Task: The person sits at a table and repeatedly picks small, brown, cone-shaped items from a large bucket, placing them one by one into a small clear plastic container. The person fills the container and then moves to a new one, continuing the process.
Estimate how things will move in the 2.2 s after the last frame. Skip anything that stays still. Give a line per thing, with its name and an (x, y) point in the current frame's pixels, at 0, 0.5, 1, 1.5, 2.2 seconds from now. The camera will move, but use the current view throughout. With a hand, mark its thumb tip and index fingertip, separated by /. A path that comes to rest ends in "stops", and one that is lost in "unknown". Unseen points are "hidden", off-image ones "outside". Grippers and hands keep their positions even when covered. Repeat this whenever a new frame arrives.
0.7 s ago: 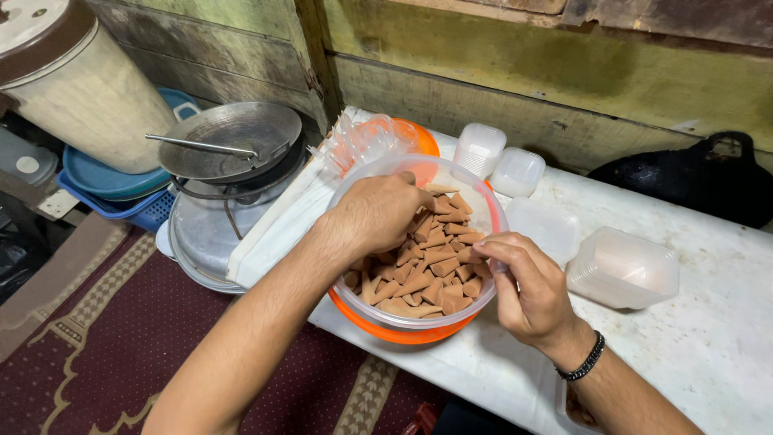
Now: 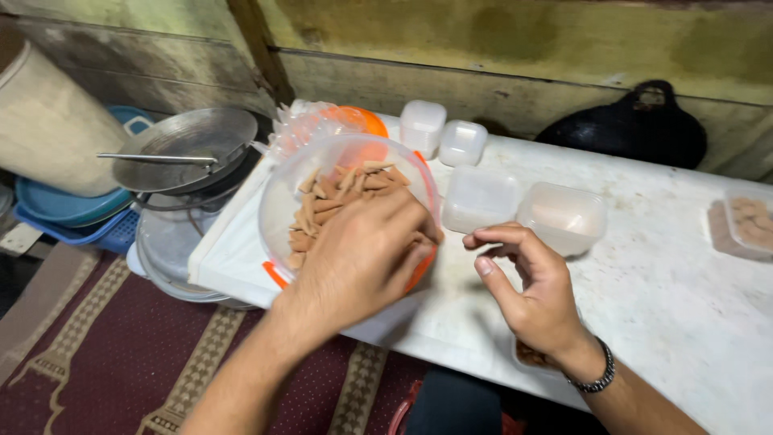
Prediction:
small brown cone: hidden (591, 329) (590, 347) hidden hidden
left hand: (427, 250)/(424, 239) (578, 334)/(577, 331) (548, 327)/(551, 313) stops
right hand: (481, 258)/(476, 237) (605, 347)/(600, 335) (589, 362)/(590, 349) (573, 362)/(571, 358) (569, 355)/(570, 359)

